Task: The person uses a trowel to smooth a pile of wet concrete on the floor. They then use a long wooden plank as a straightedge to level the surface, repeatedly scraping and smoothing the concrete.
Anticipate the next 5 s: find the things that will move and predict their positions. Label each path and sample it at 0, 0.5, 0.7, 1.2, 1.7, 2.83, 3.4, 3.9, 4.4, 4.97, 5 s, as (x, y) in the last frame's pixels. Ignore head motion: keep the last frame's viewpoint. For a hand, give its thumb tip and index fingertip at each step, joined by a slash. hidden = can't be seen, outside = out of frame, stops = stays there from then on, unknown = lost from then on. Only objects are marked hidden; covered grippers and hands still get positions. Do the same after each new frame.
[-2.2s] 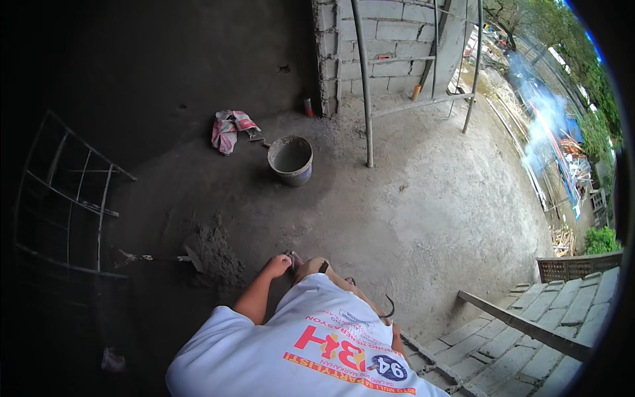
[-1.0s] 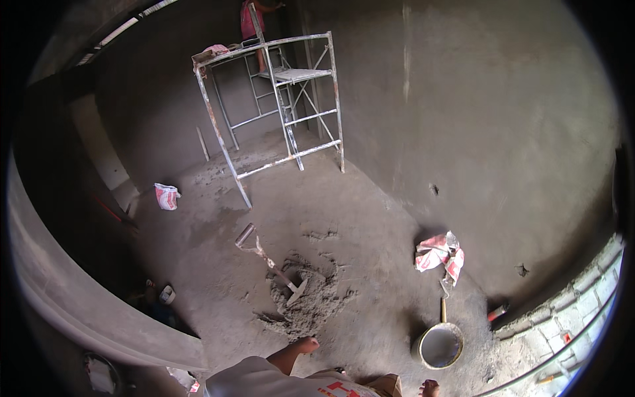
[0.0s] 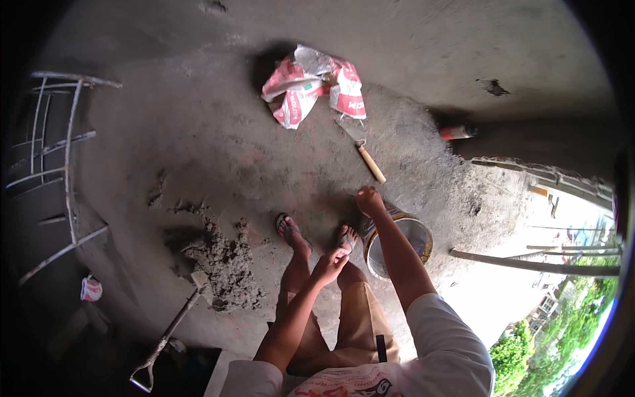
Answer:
pointed trowel with wooden handle: (361, 149) (357, 154) (355, 155) (327, 211) (223, 321) outside (160, 380) (151, 367) (166, 366) (177, 379) (177, 378)
left hand: (345, 257)/(345, 252) (340, 223)/(334, 215) (337, 207)/(334, 199) (315, 259)/(321, 262) (247, 325)/(251, 323) outside (148, 367)/(151, 367) (155, 365)/(156, 364) (179, 375)/(178, 374) (189, 387)/(189, 385) (189, 387)/(189, 385)
right hand: (357, 195)/(360, 193) (362, 171)/(372, 164) (361, 167)/(370, 161) (325, 227)/(331, 236) (262, 332)/(267, 318) (182, 351)/(182, 347) (202, 374)/(205, 368) (222, 389)/(226, 386) (256, 390)/(260, 388) (247, 394)/(250, 389) (246, 394)/(249, 390)

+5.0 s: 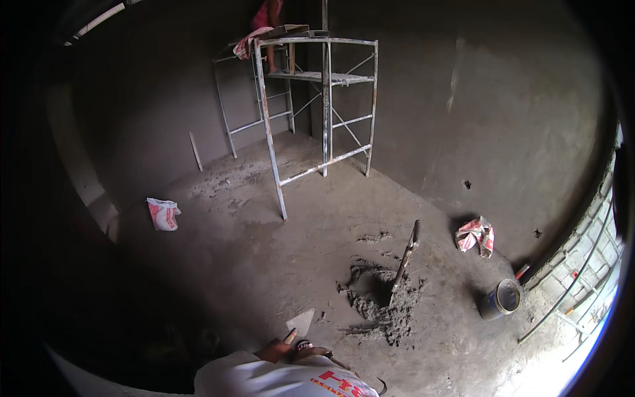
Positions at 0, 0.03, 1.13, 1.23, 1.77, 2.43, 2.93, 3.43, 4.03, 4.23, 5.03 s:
pointed trowel with wooden handle: (295, 331) (295, 331) (287, 330) (298, 325) (307, 264) (297, 302) (303, 308) (323, 286) (283, 298) (269, 266) (312, 189)
left hand: (293, 352)/(293, 351) (292, 352)/(291, 351) (289, 345)/(284, 351) (294, 341)/(288, 347) (302, 277)/(314, 289) (306, 324)/(301, 324) (305, 321)/(294, 322) (322, 302)/(320, 304) (291, 311)/(287, 314) (290, 272)/(289, 275) (265, 257)/(265, 257)
right hand: (398, 377)/(396, 379) (398, 376)/(396, 378) (391, 365)/(390, 366) (392, 365)/(390, 366) (393, 368)/(392, 369) (398, 368)/(398, 369) (398, 365)/(397, 365) (393, 363)/(393, 364) (380, 355)/(380, 356) (344, 311)/(345, 311) (300, 214)/(303, 218)

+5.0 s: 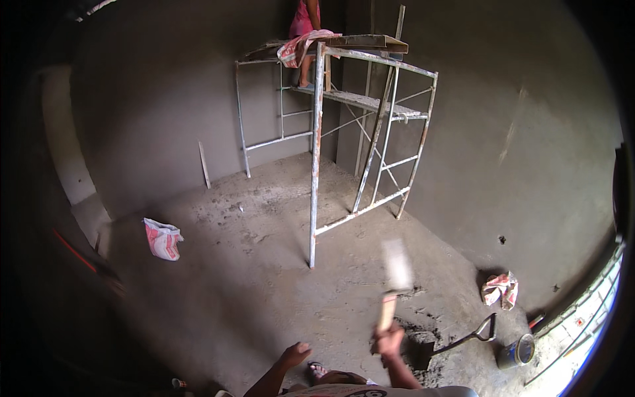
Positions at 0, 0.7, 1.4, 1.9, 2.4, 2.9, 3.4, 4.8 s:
pointed trowel with wooden handle: (391, 292) (407, 324) (290, 332) (271, 311) (230, 239) (221, 230) (223, 248) (259, 216)
left hand: (308, 352)/(304, 348) (226, 358)/(226, 358) (205, 337)/(205, 338) (185, 334)/(186, 339) (167, 300)/(169, 304) (169, 240)/(169, 243) (219, 224)/(220, 225) (240, 231)/(240, 231)
right hand: (377, 325)/(378, 328) (370, 322)/(370, 326) (284, 336)/(286, 340) (264, 318)/(268, 316) (226, 249)/(232, 247) (222, 236)/(227, 235) (228, 249)/(232, 249) (262, 224)/(264, 224)

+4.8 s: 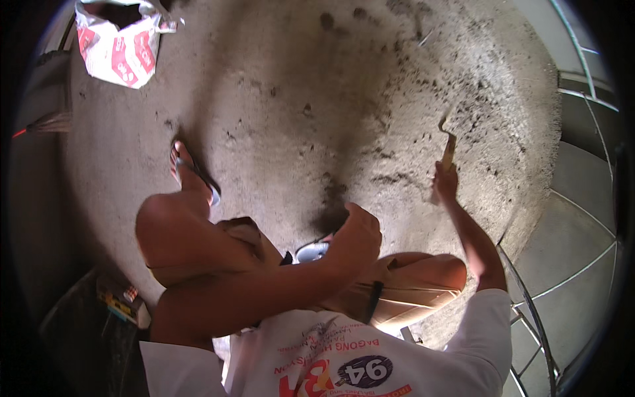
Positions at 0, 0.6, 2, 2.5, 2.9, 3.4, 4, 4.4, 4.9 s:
pointed trowel with wooden handle: (450, 136) (387, 188) (331, 62) (387, 79) (337, 65) (420, 37) (278, 2) (399, 21) (393, 8)
left hand: (363, 245)/(365, 229) (296, 248)/(296, 234) (441, 193)/(445, 179) (429, 151)/(425, 147) (407, 137)/(414, 134) (438, 114)/(439, 115) (430, 64)/(427, 65) (425, 53)/(425, 56) (436, 59)/(428, 60)
right hand: (436, 164)/(438, 167) (393, 217)/(396, 213) (326, 89)/(328, 86) (371, 101)/(372, 101) (334, 88)/(340, 89) (405, 49)/(407, 53) (276, 17)/(279, 22) (399, 36)/(397, 40) (391, 22)/(388, 27)

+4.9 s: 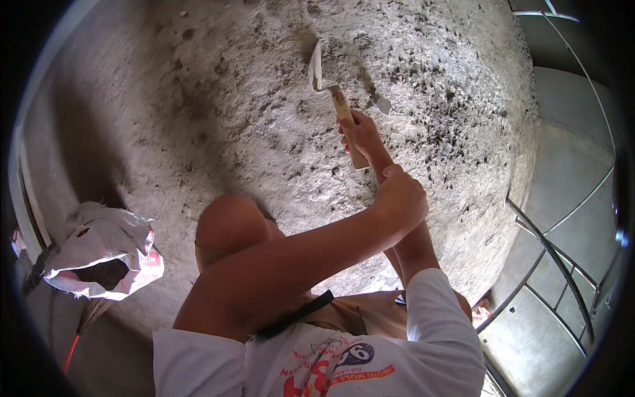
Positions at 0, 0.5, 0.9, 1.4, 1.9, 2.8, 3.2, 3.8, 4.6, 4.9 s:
pointed trowel with wooden handle: (333, 89) (408, 83) (339, 94) (363, 90) (352, 108) (338, 207) (444, 158) (433, 179) (302, 172) (200, 191)
left hand: (410, 205)/(402, 201) (412, 206)/(409, 200) (408, 203)/(405, 197) (414, 203)/(408, 200) (416, 207)/(411, 204) (391, 243)/(396, 235) (377, 259)/(384, 251) (396, 260)/(400, 249) (441, 237)/(438, 231) (453, 219)/(448, 214)
right hand: (341, 118)/(339, 119) (394, 101)/(390, 107) (343, 122)/(343, 124) (368, 121)/(367, 124) (356, 140)/(356, 142) (354, 234)/(355, 235) (431, 180)/(432, 185) (426, 204)/(428, 197) (310, 194)/(311, 181) (219, 209)/(220, 196)

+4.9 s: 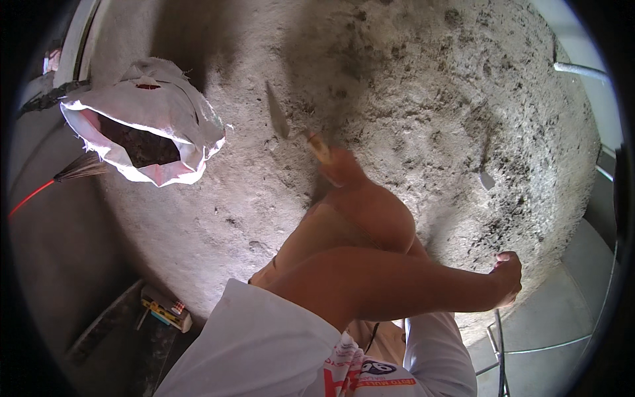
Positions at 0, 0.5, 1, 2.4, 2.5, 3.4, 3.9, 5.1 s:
pointed trowel with wooden handle: (306, 135) (419, 122) (326, 72) (395, 66) (365, 46) (335, 7) (434, 30) (493, 88)
left hand: (495, 296)/(492, 291) (503, 280)/(501, 274) (506, 261)/(505, 253) (512, 243)/(509, 237) (511, 240)/(507, 235) (499, 188)/(504, 173) (487, 178)/(493, 162) (468, 177)/(475, 169)
right hand: (315, 165)/(319, 153) (418, 158)/(422, 152) (320, 104)/(327, 102) (378, 79)/(384, 82) (351, 67)/(358, 69) (330, 22)/(331, 26) (427, 43)/(424, 46) (479, 82)/(474, 84)

